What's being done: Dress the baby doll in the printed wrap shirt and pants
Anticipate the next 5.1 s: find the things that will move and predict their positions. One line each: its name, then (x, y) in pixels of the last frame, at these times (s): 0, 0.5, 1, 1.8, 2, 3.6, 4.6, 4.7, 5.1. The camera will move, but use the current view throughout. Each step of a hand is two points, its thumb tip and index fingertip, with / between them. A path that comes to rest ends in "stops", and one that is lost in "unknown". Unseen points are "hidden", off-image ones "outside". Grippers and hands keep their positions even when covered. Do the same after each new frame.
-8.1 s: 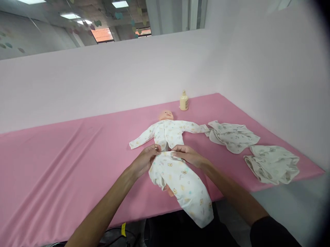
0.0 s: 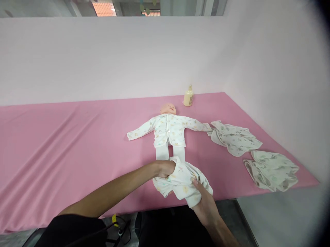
white printed baby pants: (183, 180) (180, 184) (173, 189) (173, 198) (172, 197) (188, 181) (190, 177) (189, 176) (188, 172)
left hand: (192, 175)/(189, 178) (177, 175)/(170, 180) (169, 166)/(169, 168) (191, 158)/(183, 157) (192, 153)/(186, 156) unknown
right hand: (192, 178)/(186, 168) (186, 171)/(179, 164) (171, 181)/(170, 177) (179, 186)/(171, 181) (176, 190)/(169, 184) (194, 167)/(191, 162) (184, 183)/(181, 168) (185, 187)/(181, 171) (194, 186)/(185, 177)

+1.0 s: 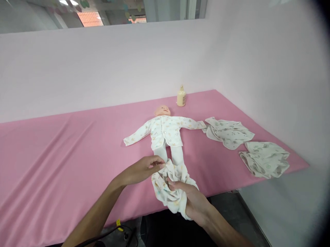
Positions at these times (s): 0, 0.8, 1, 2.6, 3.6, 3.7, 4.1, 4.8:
white printed baby pants: (173, 188) (174, 196) (173, 196) (187, 179) (189, 175) (188, 174) (186, 170) (185, 169)
left hand: (167, 167)/(168, 168) (188, 156)/(181, 156) (189, 152)/(184, 155) unknown
right hand: (170, 181)/(169, 177) (179, 184)/(171, 181) (176, 189)/(169, 184) (192, 165)/(189, 160) (183, 181)/(179, 167) (185, 185)/(179, 170) (193, 183)/(184, 176) (198, 177)/(193, 174)

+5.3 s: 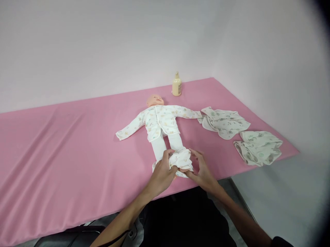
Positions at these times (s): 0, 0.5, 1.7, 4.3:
white printed baby pants: (179, 161) (181, 160) (174, 165) (169, 159)
left hand: (174, 166)/(176, 153) (174, 168)/(180, 152) (159, 169)/(156, 168) unknown
right hand: (186, 170)/(191, 150) (188, 158)/(182, 147) (184, 149)/(182, 149) (152, 142)/(156, 143)

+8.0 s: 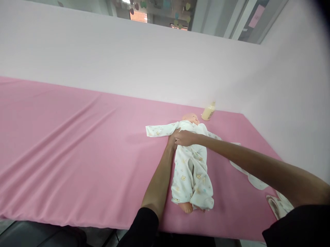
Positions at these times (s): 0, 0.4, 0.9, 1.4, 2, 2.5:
right hand: (177, 142)/(181, 145) (199, 156)/(199, 156) (208, 172)/(208, 174) (207, 171)/(208, 172) (208, 171)/(207, 169) (208, 154)/(209, 157)

